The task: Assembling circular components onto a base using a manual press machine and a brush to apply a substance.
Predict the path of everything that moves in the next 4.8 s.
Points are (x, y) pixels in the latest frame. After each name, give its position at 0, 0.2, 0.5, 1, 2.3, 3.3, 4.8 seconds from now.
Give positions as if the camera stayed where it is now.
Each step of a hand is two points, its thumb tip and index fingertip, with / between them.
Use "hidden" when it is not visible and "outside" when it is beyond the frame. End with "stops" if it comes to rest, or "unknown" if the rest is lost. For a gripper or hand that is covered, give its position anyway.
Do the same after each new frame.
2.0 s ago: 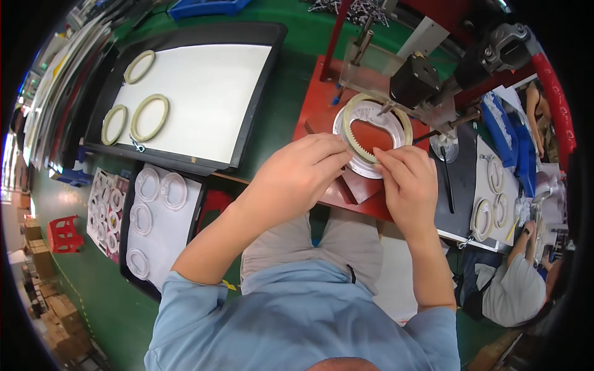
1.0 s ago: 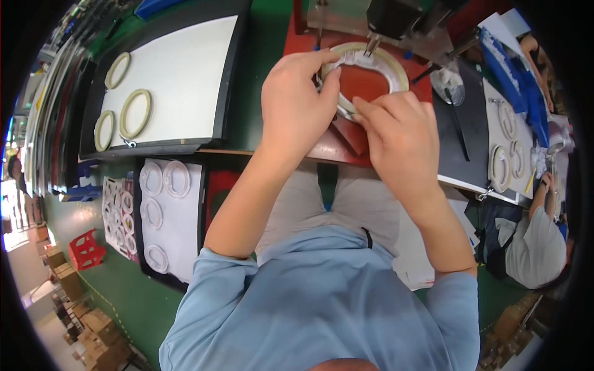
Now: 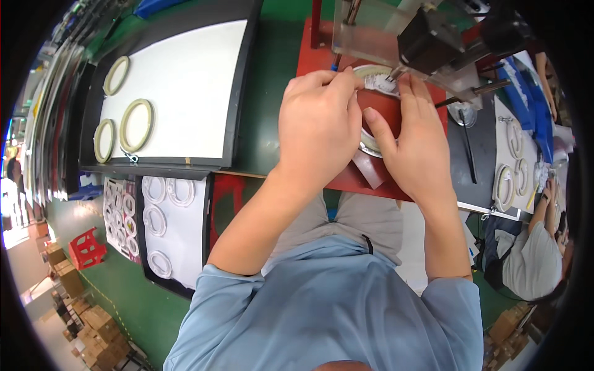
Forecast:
beige toothed ring with metal clasp: (379, 109) (378, 112) (376, 112) (372, 111) (370, 109) (296, 150) (490, 131)
white plastic ring base: (379, 112) (379, 112) (379, 112) (379, 112) (372, 112) (302, 157) (489, 131)
left hand: (349, 94)/(356, 86) (351, 97)/(356, 87) (348, 94)/(354, 86) (344, 94)/(349, 84) (340, 95)/(321, 78) (289, 187)/(291, 169) (383, 239)/(387, 233)

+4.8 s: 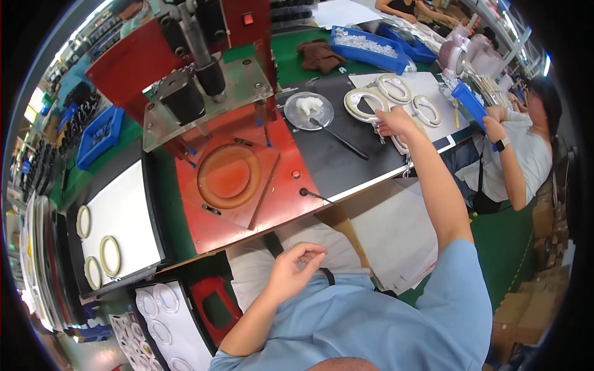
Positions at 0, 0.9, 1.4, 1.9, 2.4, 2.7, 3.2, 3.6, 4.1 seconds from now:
white plastic ring base: (166, 298) (166, 298) (174, 296) (168, 312) (223, 185) (226, 179) (229, 175) stops
beige toothed ring with metal clasp: (110, 255) (110, 255) (110, 255) (110, 255) (110, 255) (110, 255) (116, 253) (117, 247) (196, 274)
left hand: (320, 257)/(322, 250) (185, 305)/(184, 303) (193, 301)/(184, 303) (173, 335)/(169, 323) (221, 225)/(222, 203) (220, 217)/(222, 197) (109, 260)/(99, 261) (105, 260)/(103, 260) (171, 271)/(159, 263)
right hand: (373, 110)/(377, 119) (279, 294)/(283, 296) (281, 285)/(284, 285) (271, 294)/(270, 293) (271, 270)/(266, 268) (263, 222)/(256, 216) (264, 243)/(242, 211) (259, 288)/(247, 283) (199, 268)/(187, 253)

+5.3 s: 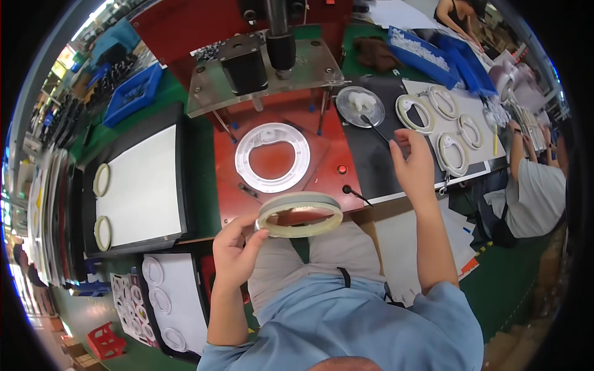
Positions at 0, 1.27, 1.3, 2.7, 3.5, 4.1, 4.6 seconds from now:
beige toothed ring with metal clasp: (300, 214) (302, 213) (302, 213) (283, 239) (274, 252) (294, 265) (254, 245)
black brush: (382, 135) (383, 99) (383, 99) (358, 162) (304, 216) (352, 266) (390, 138)
left hand: (266, 234)/(262, 215) (268, 233)/(264, 214) (268, 233)/(265, 215) (227, 237)/(223, 214) (216, 251)/(214, 235) (268, 274)/(280, 273) (206, 255)/(208, 239)
right hand: (391, 145)/(395, 137) (399, 110)/(398, 103) (398, 110)/(397, 103) (389, 176)/(377, 163) (371, 225)/(344, 204) (400, 246)/(380, 235) (403, 156)/(399, 146)

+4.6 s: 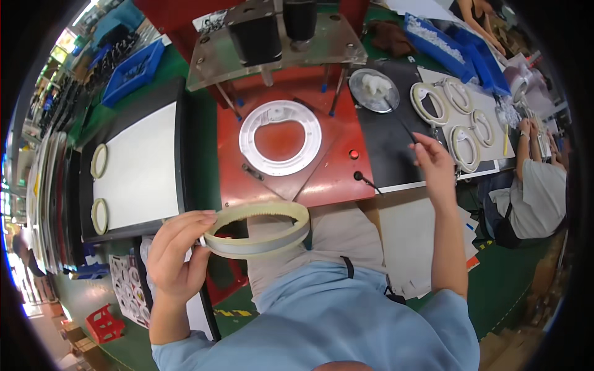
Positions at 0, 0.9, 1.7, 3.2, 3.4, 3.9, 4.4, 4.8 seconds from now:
beige toothed ring with metal clasp: (257, 229) (299, 153) (286, 116) (269, 121) (286, 120) stops
left hand: (205, 240)/(208, 223) (264, 156)/(254, 158) (260, 168)/(255, 155) (287, 138)/(270, 117) (294, 146)/(284, 120) (240, 182)/(221, 160) (244, 184)/(222, 160) (272, 171)/(270, 156)
right hand: (415, 144)/(411, 133) (276, 195)/(276, 173) (303, 151)/(300, 137) (404, 18)/(401, 6) (397, 23)/outside (365, 177)/(360, 147) (366, 160)/(362, 136) (318, 140)/(308, 125)

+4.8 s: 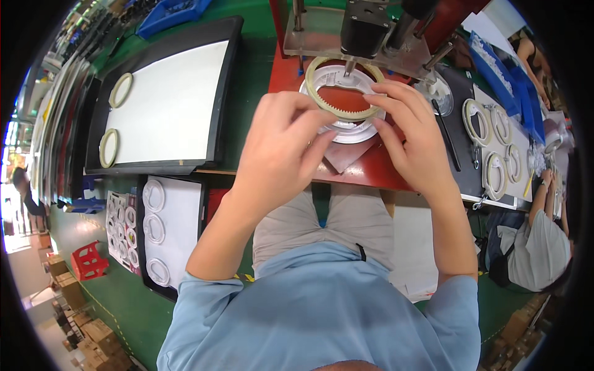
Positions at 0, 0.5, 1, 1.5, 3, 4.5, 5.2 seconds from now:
white plastic ring base: (343, 103) (343, 103) (343, 103) (343, 103) (343, 103) (343, 106) (289, 119)
beige toothed ring with metal clasp: (345, 87) (343, 89) (344, 87) (345, 90) (346, 103) (342, 105) (299, 115)
left hand: (326, 136)/(330, 119) (322, 133)/(329, 125) (314, 130)/(317, 121) (308, 148)/(317, 132) (312, 100)/(314, 84) (314, 98)/(299, 84) (266, 131)/(276, 128)
right hand: (379, 120)/(374, 101) (367, 123)/(358, 112) (358, 122)/(356, 109) (358, 128)/(354, 113) (350, 144)/(339, 127) unknown

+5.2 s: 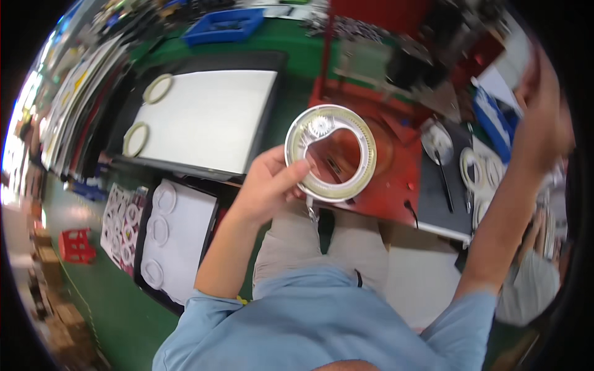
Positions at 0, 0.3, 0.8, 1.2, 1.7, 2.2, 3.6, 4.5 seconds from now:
white plastic ring base: (330, 154) (308, 152) (327, 162) (394, 189) (505, 246) (514, 198) hidden hidden
beige toothed ring with metal clasp: (330, 153) (309, 153) (324, 162) (382, 187) (506, 245) (514, 198) hidden hidden
white plastic ring base: (164, 198) (164, 198) (164, 198) (164, 198) (164, 198) (164, 198) (164, 198) (186, 211)
left hand: (306, 161)/(312, 160) (307, 185)/(304, 172) (314, 190)/(314, 179) (361, 218)/(363, 204) (383, 262)/(388, 255) (348, 255)/(349, 250) (330, 255)/(328, 253) (200, 216)/(193, 212)
right hand: (522, 88)/(511, 83) (333, 223)/(334, 213) (339, 226)/(351, 227) (393, 228)/(389, 215) (505, 259)/(498, 259) (516, 203)/(512, 204) (519, 212)/(520, 209) (326, 264)/(324, 262)

